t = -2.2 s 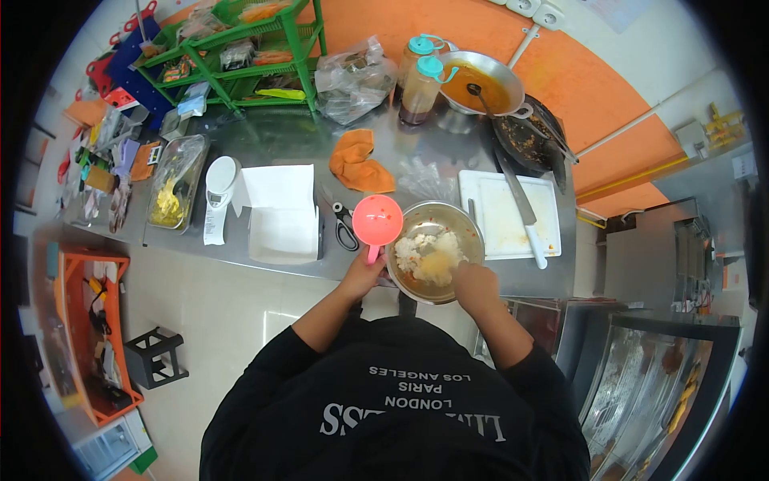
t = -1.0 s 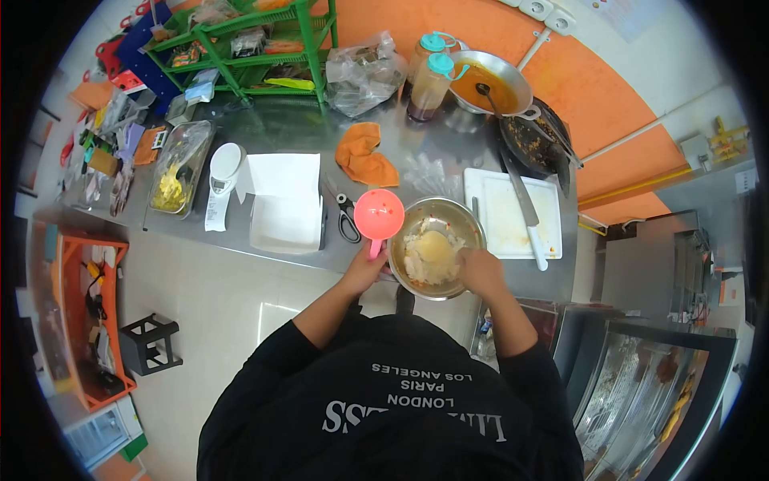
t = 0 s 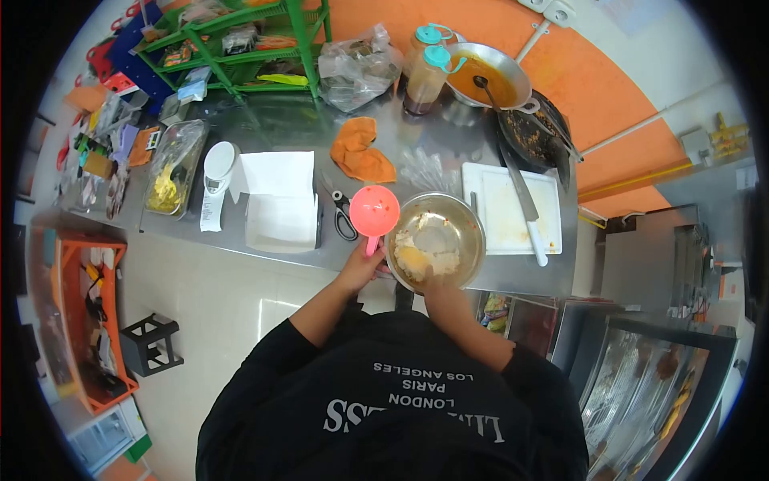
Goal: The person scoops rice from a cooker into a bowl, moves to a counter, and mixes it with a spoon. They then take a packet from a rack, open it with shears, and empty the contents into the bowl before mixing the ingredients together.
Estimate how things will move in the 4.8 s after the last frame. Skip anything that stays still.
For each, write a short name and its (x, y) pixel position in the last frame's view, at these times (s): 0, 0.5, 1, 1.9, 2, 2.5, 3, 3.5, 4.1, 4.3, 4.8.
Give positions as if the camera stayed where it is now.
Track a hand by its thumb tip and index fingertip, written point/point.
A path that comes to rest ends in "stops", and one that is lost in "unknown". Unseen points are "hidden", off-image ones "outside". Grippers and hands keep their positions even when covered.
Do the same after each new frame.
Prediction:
translucent rice spoon: (416, 262) (429, 258) (433, 266) (443, 260) (431, 262) (428, 255) (425, 252) (470, 251) (431, 250) (438, 242) (453, 251)
right hand: (437, 286)/(434, 263) (453, 262)/(453, 265) (460, 268)/(462, 269) (464, 275)/(466, 273) (440, 284)/(443, 270) (449, 258)/(450, 257) (449, 257)/(453, 255) (475, 246)/(480, 247) (448, 245)/(454, 264) (457, 234)/(462, 255) (472, 259)/(476, 254)

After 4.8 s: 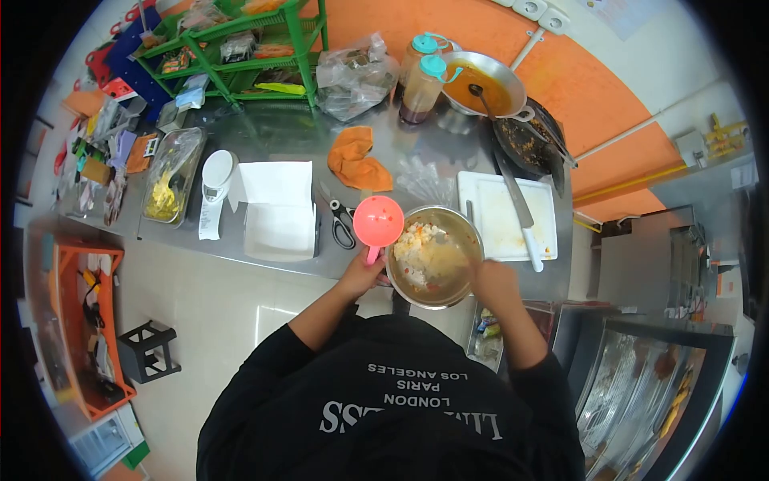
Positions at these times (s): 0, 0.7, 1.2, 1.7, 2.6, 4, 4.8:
translucent rice spoon: (449, 259) (430, 280) (430, 247) (422, 248) (447, 249) (443, 278) (416, 248)
right hand: (468, 266)/(472, 262) (449, 282)/(451, 279) (449, 239)/(449, 251) (439, 259)/(442, 253) (465, 246)/(461, 252) (463, 288)/(464, 286) (433, 263)/(437, 265)

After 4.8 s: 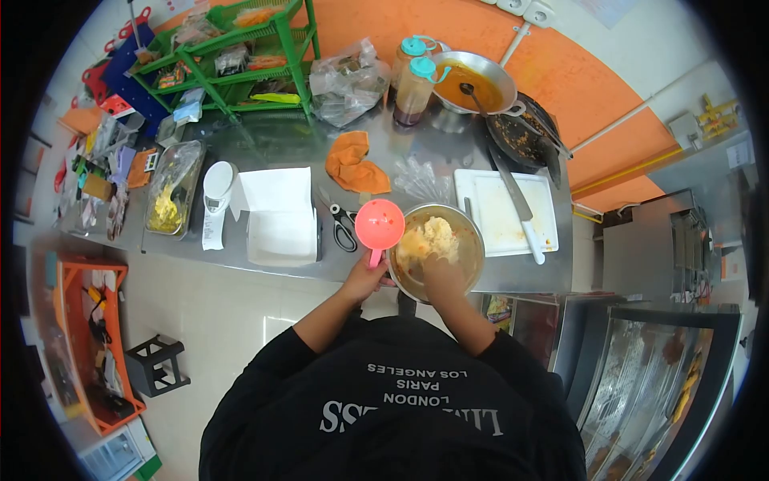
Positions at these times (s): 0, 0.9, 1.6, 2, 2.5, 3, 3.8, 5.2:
translucent rice spoon: (417, 247) (425, 255) (437, 256) (441, 274) (453, 250) (447, 260) (421, 273) (437, 258)
right hand: (434, 260)/(439, 262) (440, 269)/(442, 267) (448, 260)/(452, 259) (460, 281)/(462, 283) (463, 264)/(465, 267) (461, 264)/(463, 266) (437, 283)/(438, 282) (452, 276)/(452, 274)

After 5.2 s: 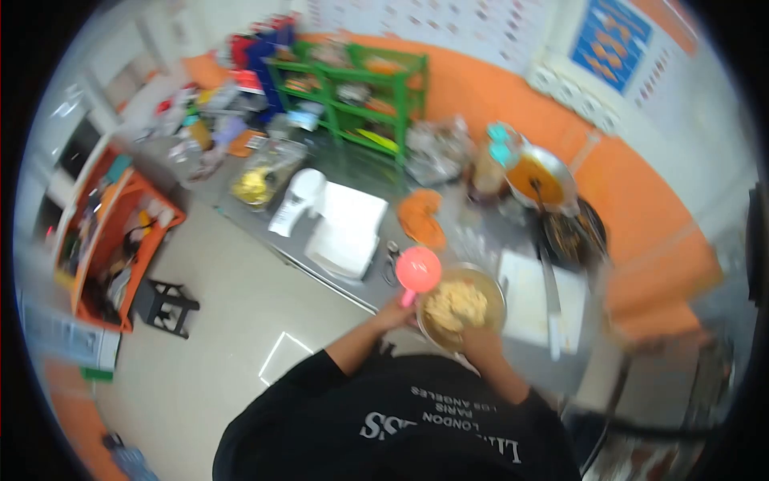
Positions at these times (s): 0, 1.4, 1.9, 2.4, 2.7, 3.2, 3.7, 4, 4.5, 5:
pink plastic scoop: (417, 272) (425, 285) (427, 286) (420, 282) (386, 294) (268, 323) (190, 242) (186, 232) (190, 214) (203, 202)
clear packet of orange food: hidden hidden hidden hidden hidden hidden (369, 63) (372, 63) (371, 64) (322, 75)
left hand: (420, 298)/(420, 288) (421, 312)/(423, 306) (421, 310)/(425, 303) (419, 311)/(420, 304) (396, 324)/(399, 314) (297, 330)/(295, 320) (215, 251)/(213, 242) (209, 240)/(209, 232) (206, 222)/(210, 228) (230, 206)/(236, 199)
right hand: (468, 334)/(469, 334) (453, 327)/(454, 329) (468, 311)/(469, 313) (480, 314)/(485, 318) (497, 314)/(509, 305) (454, 191)/(460, 167) (382, 61)/(383, 56) (386, 59)/(387, 55) (385, 58)/(384, 55) (338, 63)/(343, 63)

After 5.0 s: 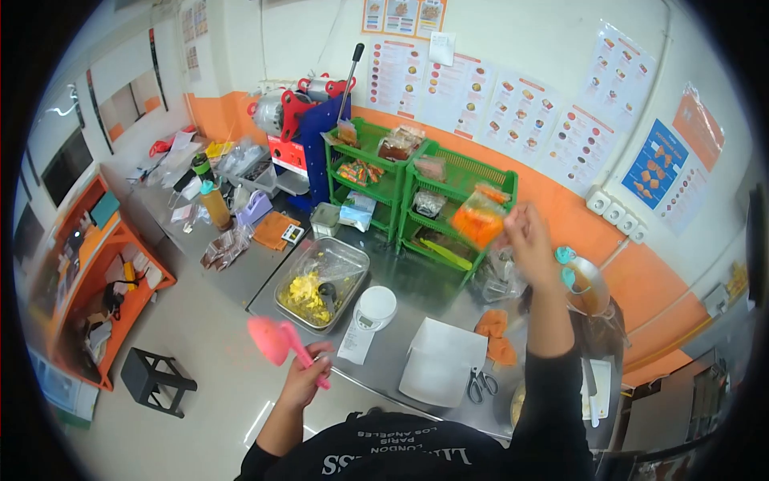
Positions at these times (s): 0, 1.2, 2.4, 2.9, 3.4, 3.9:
pink plastic scoop: (278, 344) (405, 326) (404, 309) (409, 311) (432, 317) (447, 315)
clear packet of orange food: (479, 221) (453, 364) (465, 347) (466, 354) (478, 366) (475, 363)
black-handled kitchen shears: (479, 380) (477, 383) (504, 391) (503, 394) (509, 406) (505, 403)
left hand: (325, 356)/(328, 344) (442, 350)/(437, 347) (451, 333)/(455, 326) (453, 343)/(458, 337) (471, 352)/(470, 344) (481, 363)/(473, 351)
right hand: (507, 216)/(510, 216) (485, 382)/(492, 371) (492, 408)/(504, 370) (492, 411)/(500, 379) (498, 423)/(507, 391) (494, 422)/(502, 391)

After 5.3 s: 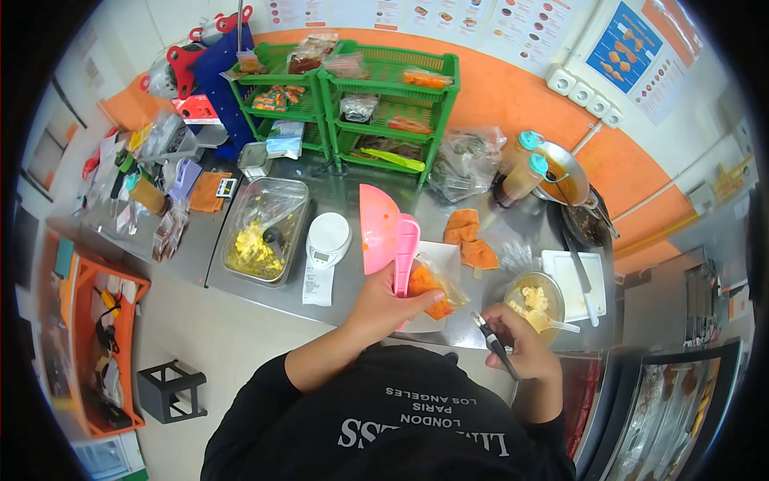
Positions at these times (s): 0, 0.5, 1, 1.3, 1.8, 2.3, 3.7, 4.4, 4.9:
pink plastic scoop: (388, 236) (388, 238) (384, 243) (384, 244) (384, 245) (376, 245) (388, 243) (454, 264) (513, 280)
clear packet of orange food: (434, 290) (431, 293) (428, 295) (428, 297) (428, 300) (424, 298) (449, 297) (498, 325) (547, 320)
black-handled kitchen shears: (490, 338) (487, 335) (487, 335) (486, 334) (485, 336) (482, 333) (471, 317) stops
right hand: (482, 363)/(482, 321) (481, 362)/(483, 321) (485, 365)/(485, 325) (483, 367)/(482, 323) (483, 366)/(478, 322) (483, 365)/(474, 320) (480, 292)/(483, 290) (558, 303)/(559, 297) (580, 371)/(583, 373)

